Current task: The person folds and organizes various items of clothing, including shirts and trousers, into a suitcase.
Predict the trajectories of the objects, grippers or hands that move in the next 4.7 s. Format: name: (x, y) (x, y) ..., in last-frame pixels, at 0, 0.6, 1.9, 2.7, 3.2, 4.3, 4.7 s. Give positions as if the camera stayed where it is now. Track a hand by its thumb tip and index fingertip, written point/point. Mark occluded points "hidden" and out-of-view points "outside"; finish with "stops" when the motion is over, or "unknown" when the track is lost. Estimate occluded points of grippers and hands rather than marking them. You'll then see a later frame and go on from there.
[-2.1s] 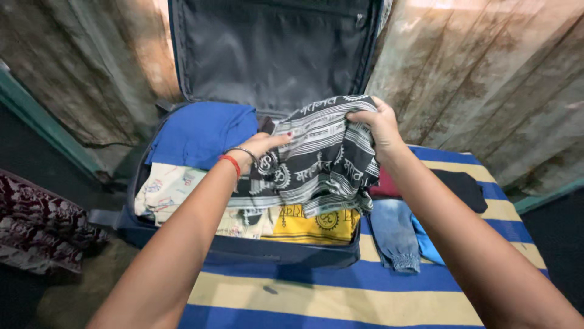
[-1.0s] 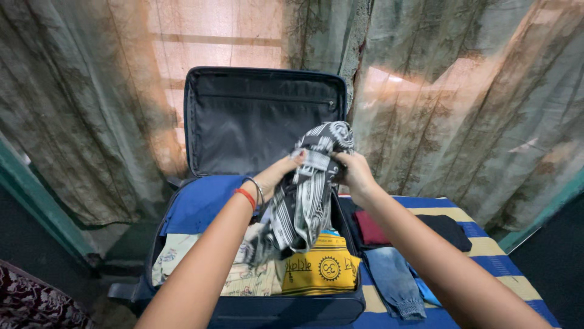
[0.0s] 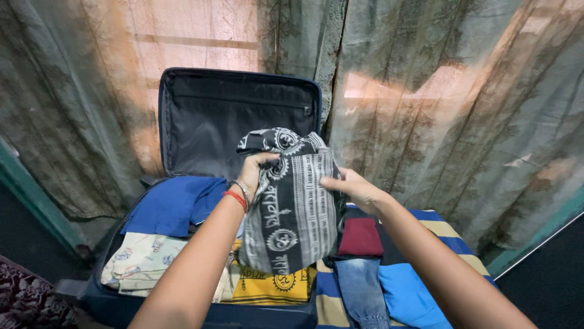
black and white printed shirt: (292, 201) (316, 197) (330, 177) (360, 186) (374, 207) (365, 212) (363, 225)
left hand: (275, 155)/(283, 157) (289, 156)/(299, 164) (314, 153)/(317, 138) (351, 134)/(358, 134) (383, 149)/(388, 147) (356, 174)/(355, 165) (384, 177)/(383, 164)
right hand: (327, 172)/(321, 165) (313, 182)/(303, 175) (368, 112)/(363, 116) (430, 121)/(433, 132) (397, 159)/(397, 139) (418, 176)/(414, 165) (382, 195)/(371, 163)

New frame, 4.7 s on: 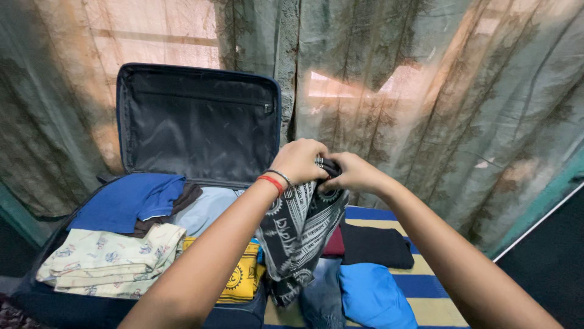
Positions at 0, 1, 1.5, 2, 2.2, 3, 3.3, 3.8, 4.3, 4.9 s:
black and white printed shirt: (304, 224) (311, 233) (324, 217) (315, 221) (316, 224) (334, 207) (329, 202) (328, 198) (306, 213) (322, 198)
left hand: (325, 176)/(326, 163) (330, 171)/(329, 158) (303, 176)/(306, 172) (302, 162)/(306, 166) (313, 182)/(312, 178) (296, 208)/(295, 201) (299, 190)/(299, 178) (295, 165)/(292, 174) (288, 136)/(295, 151) (304, 186)/(282, 152)
right hand: (323, 194)/(315, 162) (326, 186)/(320, 168) (338, 152)/(334, 156) (332, 158)/(329, 162) (329, 151)/(325, 154) (358, 150)/(351, 140) (371, 149)/(365, 140) (348, 149)/(347, 146) (301, 193)/(295, 166) (342, 145)/(340, 132)

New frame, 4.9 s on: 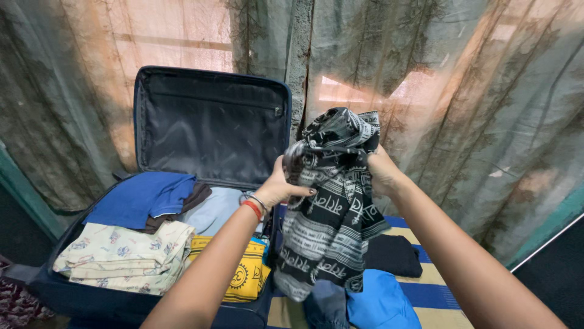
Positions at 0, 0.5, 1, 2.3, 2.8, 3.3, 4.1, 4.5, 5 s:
black and white printed shirt: (328, 201) (316, 204) (333, 196) (291, 211) (287, 216) (321, 209) (304, 203) (310, 200) (297, 206)
left hand: (311, 189)/(290, 155) (304, 175)/(309, 173) (320, 184)/(327, 183) (265, 153)/(283, 155) (258, 151)/(275, 157) (285, 171)/(287, 164) (269, 148)/(273, 146) (267, 157)/(292, 171) (265, 177)/(266, 170)
right hand: (350, 149)/(348, 136) (349, 160)/(341, 149) (327, 158)/(330, 145) (331, 179)/(331, 179) (327, 191)/(324, 165) (341, 172)/(333, 158) (340, 193)/(329, 180) (341, 163)/(336, 156) (332, 165)/(325, 167)

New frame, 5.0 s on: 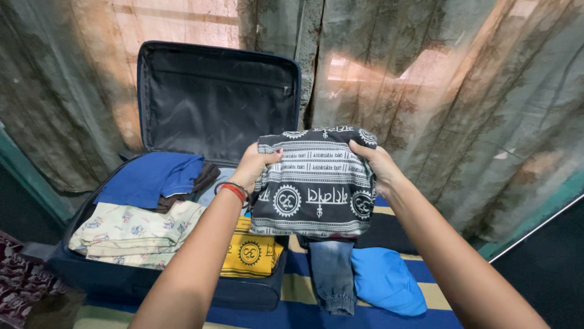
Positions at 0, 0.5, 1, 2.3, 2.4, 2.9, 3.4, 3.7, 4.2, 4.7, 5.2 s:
black and white printed shirt: (315, 185) (301, 188) (287, 189) (343, 225) (343, 235) (344, 262) (341, 268) (350, 261) (343, 254) stops
left hand: (282, 156)/(282, 148) (278, 169)/(252, 134) (263, 163)/(262, 154) (314, 209)/(309, 207) (316, 222)/(307, 214) (306, 249)/(301, 246) (299, 258)/(292, 261) (315, 254)/(304, 238) (350, 275)/(340, 241) (345, 265)/(339, 242) (311, 193)/(307, 187)
right hand: (351, 144)/(344, 146) (346, 141)/(335, 145) (322, 171)/(326, 164) (366, 219)/(370, 207) (369, 225)/(370, 218) (370, 250)/(374, 243) (370, 261)/(384, 238) (371, 243)/(379, 225) (351, 267)/(355, 240) (349, 253)/(357, 235) (314, 190)/(326, 182)

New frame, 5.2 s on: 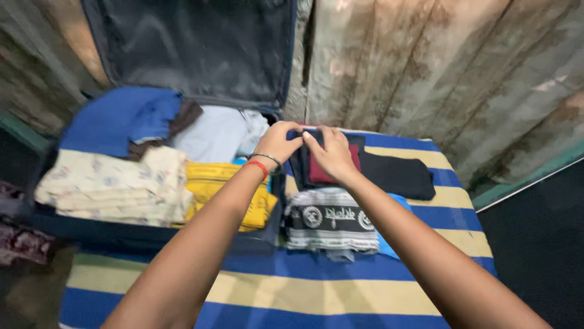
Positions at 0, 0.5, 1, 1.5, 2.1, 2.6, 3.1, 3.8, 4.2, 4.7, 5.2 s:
royal blue shirt: (123, 121) (123, 121) (156, 129) (161, 131) (167, 136) (158, 133) (148, 118) (192, 102) (197, 123) (190, 114) (255, 92)
left hand: (302, 141)/(299, 133) (195, 120)/(192, 112) (124, 121)/(113, 112) (128, 126)/(106, 114) (139, 120)/(137, 122) (127, 115)/(126, 125) (87, 74)/(95, 79) (154, 33)/(143, 22) (196, 78)/(178, 49) (172, 75)/(158, 41) (230, 121)/(232, 113)
right hand: (307, 137)/(321, 126) (196, 121)/(212, 117) (166, 111)/(187, 110) (167, 122)/(175, 118) (165, 111)/(174, 117) (151, 87)/(158, 89) (152, 71)/(156, 75) outside (195, 36)/(201, 39) (186, 88)/(184, 67) (282, 33)/(284, 11)

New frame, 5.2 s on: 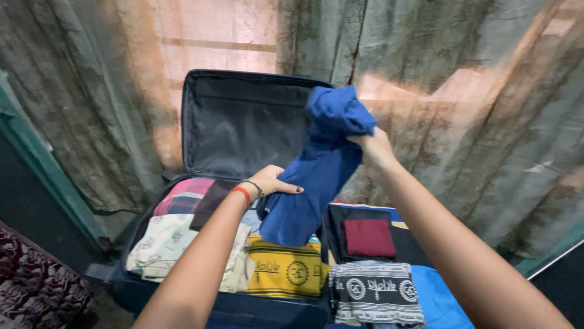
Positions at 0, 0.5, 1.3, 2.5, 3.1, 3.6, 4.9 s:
royal blue shirt: (315, 169) (362, 220) (379, 230) (371, 221) (367, 237) (387, 234) (373, 230)
left hand: (300, 190)/(297, 185) (362, 166)/(362, 169) (355, 155)/(355, 159) (329, 175)/(322, 181) (368, 185)/(372, 180) (374, 177)/(388, 177) (380, 171)/(384, 169)
right hand: (344, 132)/(344, 119) (408, 197)/(407, 202) (406, 215)/(400, 202) (411, 176)/(407, 176) (424, 157)/(428, 156) (397, 182)/(409, 187) (397, 182)/(398, 199)

